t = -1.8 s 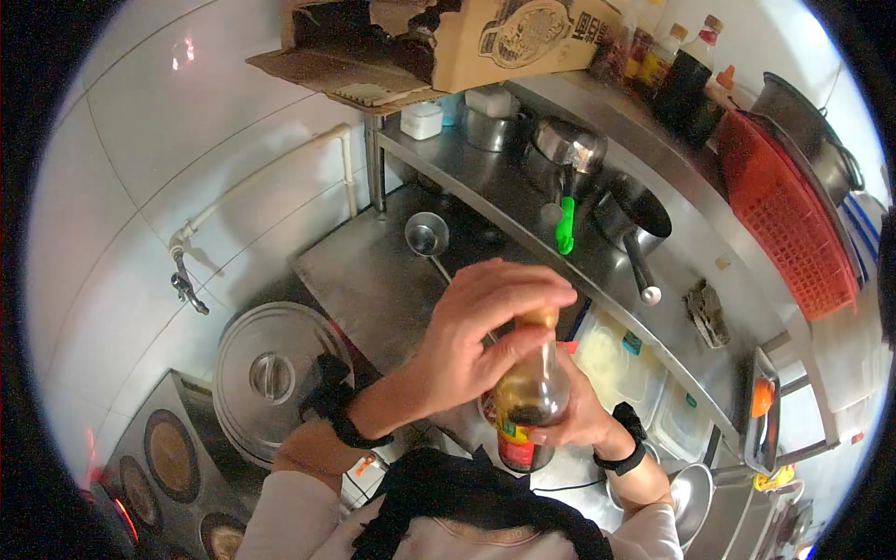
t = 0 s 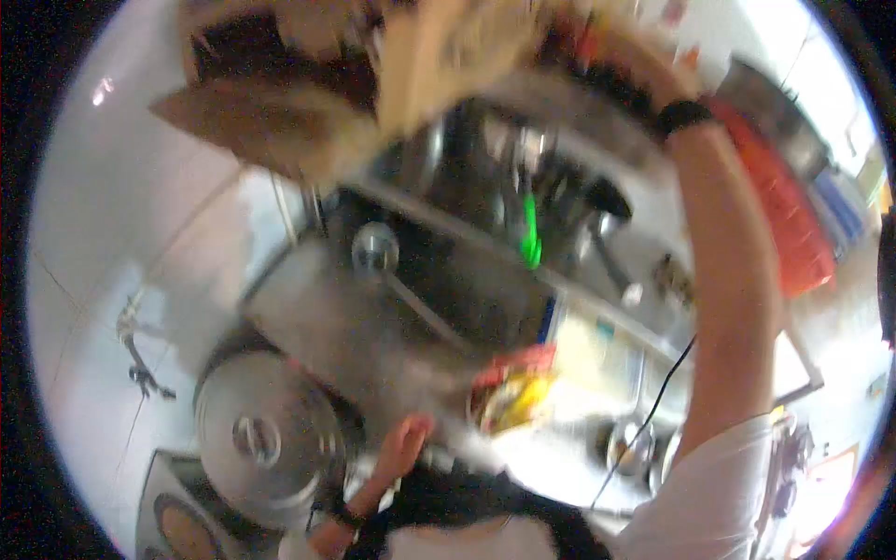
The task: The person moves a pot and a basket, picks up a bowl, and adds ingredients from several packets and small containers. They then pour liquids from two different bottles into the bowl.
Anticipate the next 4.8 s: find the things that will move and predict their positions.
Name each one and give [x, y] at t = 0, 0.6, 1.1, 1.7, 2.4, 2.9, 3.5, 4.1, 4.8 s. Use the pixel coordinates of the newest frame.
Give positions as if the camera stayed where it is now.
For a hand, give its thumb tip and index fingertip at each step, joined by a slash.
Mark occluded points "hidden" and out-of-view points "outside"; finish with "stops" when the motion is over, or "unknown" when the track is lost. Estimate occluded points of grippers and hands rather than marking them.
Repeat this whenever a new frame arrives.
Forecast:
small glass sauce bottle: [588, 45] [674, 69] [773, 122] hidden hidden hidden hidden hidden hidden
container of seasoning packets: [512, 392] [513, 390] [732, 293] outside hidden hidden hidden hidden hidden
small steel bowl with spices: [630, 447] [630, 447] [630, 447] [630, 447] [625, 489] [619, 523] outside hidden hidden
left hand: [422, 432]/[424, 421] [477, 420]/[481, 429] [573, 366]/[576, 388] [507, 9]/outside unknown
right hand: [594, 44]/[593, 36] [610, 465]/[605, 459] [622, 479]/[614, 476] [630, 506]/[625, 505] unknown

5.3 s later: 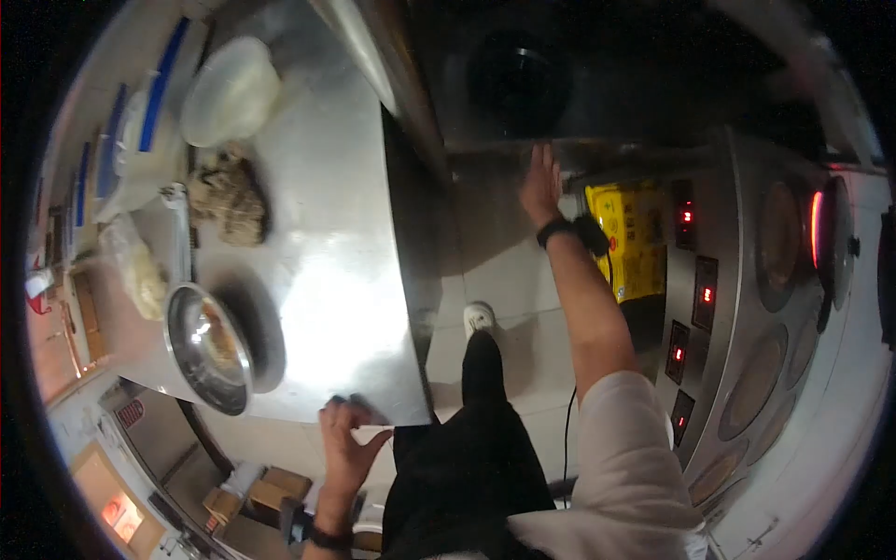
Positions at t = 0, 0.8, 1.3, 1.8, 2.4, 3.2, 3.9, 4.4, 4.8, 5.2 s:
small steel bowl with spices: [209, 349] [209, 349] [193, 371] [146, 382] [146, 382] [167, 344] [187, 353] stops
large plastic bottle with green label: [504, 170] [495, 217] outside outside outside hidden hidden [185, 551] [193, 529] [193, 529]
red bottle cap: hidden [529, 222] outside hidden hidden hidden hidden [169, 544] [177, 509] [178, 496]
left hand: [381, 432]/[363, 420] [361, 429]/[352, 426] [222, 419]/[239, 413] outside/[184, 528] outside/[175, 532] [193, 388]/[198, 373] [226, 482]/[257, 470] [223, 527]/[230, 505] [229, 531]/[241, 512] [224, 533]/[238, 516]
right hand: [527, 176]/[536, 149] [525, 226]/[535, 223] outside unknown

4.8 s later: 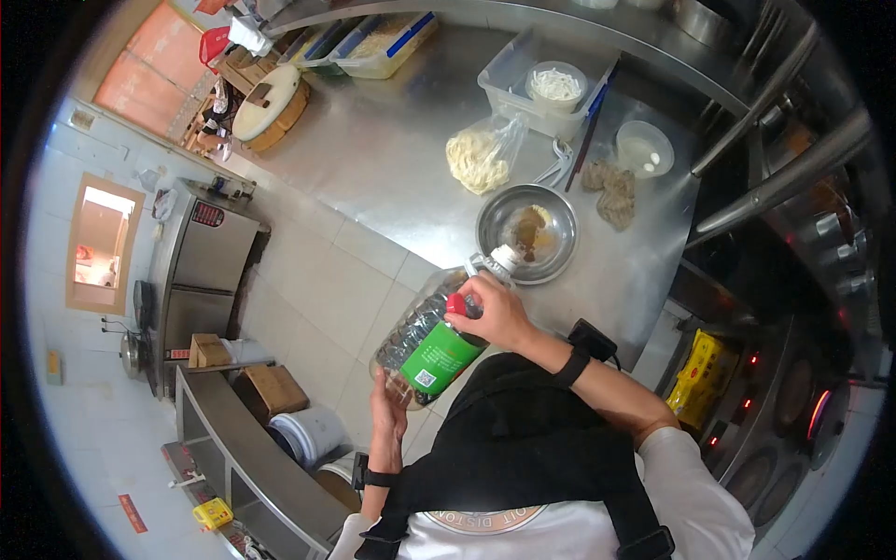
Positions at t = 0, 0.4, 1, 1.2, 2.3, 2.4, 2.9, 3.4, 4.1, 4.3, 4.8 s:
large plastic bottle with green label: [437, 333] [438, 334] [436, 334] [436, 335] [433, 338] [432, 338] [431, 338] [429, 341] [577, 367] [624, 322] [620, 272]
red bottle cap: [456, 305] [468, 297] [470, 294] [471, 293] [477, 289] [477, 290] [476, 290] [466, 307] [621, 428] [676, 312] [677, 253]
left hand: [378, 371]/[391, 366] [379, 368]/[390, 366] [378, 373]/[388, 372] [377, 374]/[387, 373] [375, 380]/[384, 377] [374, 380]/[384, 377] [369, 380]/[381, 376] [366, 385]/[379, 380] [493, 314]/[506, 317] [504, 261]/[511, 268] [482, 277]/[491, 283]
right hand: [451, 317]/[467, 298] [460, 309]/[479, 296] [463, 304]/[482, 293] [465, 304]/[484, 293] [470, 300]/[487, 291] [470, 299]/[488, 290] [469, 300]/[487, 290] [458, 319]/[476, 304] [632, 476]/[629, 381] [707, 307]/[676, 297] [676, 258]/[677, 239]

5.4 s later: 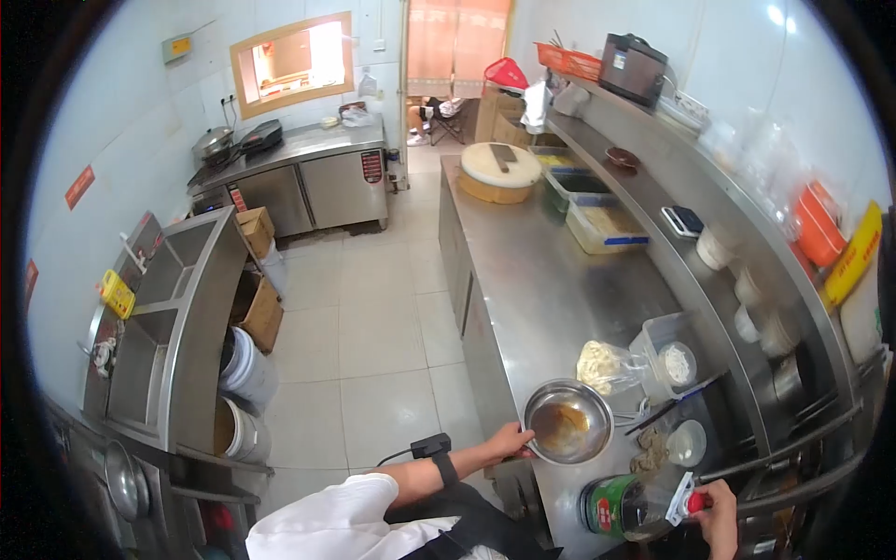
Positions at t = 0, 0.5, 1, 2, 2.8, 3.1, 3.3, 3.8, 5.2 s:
small steel bowl with spices: [567, 421] [548, 351] [552, 328] stops
large plastic bottle with green label: [630, 505] [630, 505] [630, 505] [630, 505] [630, 505] [628, 505] [627, 531] outside hidden
red bottle cap: [697, 501] [696, 494] [699, 494] [703, 497] [704, 497] [700, 500] [686, 559] outside hidden
left hand: [534, 431]/[537, 434] [527, 363]/[524, 366] [532, 343]/[532, 351] [505, 451]/[506, 454] [506, 462]/[508, 465] [511, 467]/[512, 469] [510, 469]/[512, 472] [416, 446]/[415, 446] [438, 557]/[437, 558]
right hand: [689, 513]/[700, 494] [684, 500]/[704, 486] [692, 498]/[707, 498] [695, 498]/[712, 496] [702, 498]/[715, 491] [669, 519]/[681, 513] outside outside outside

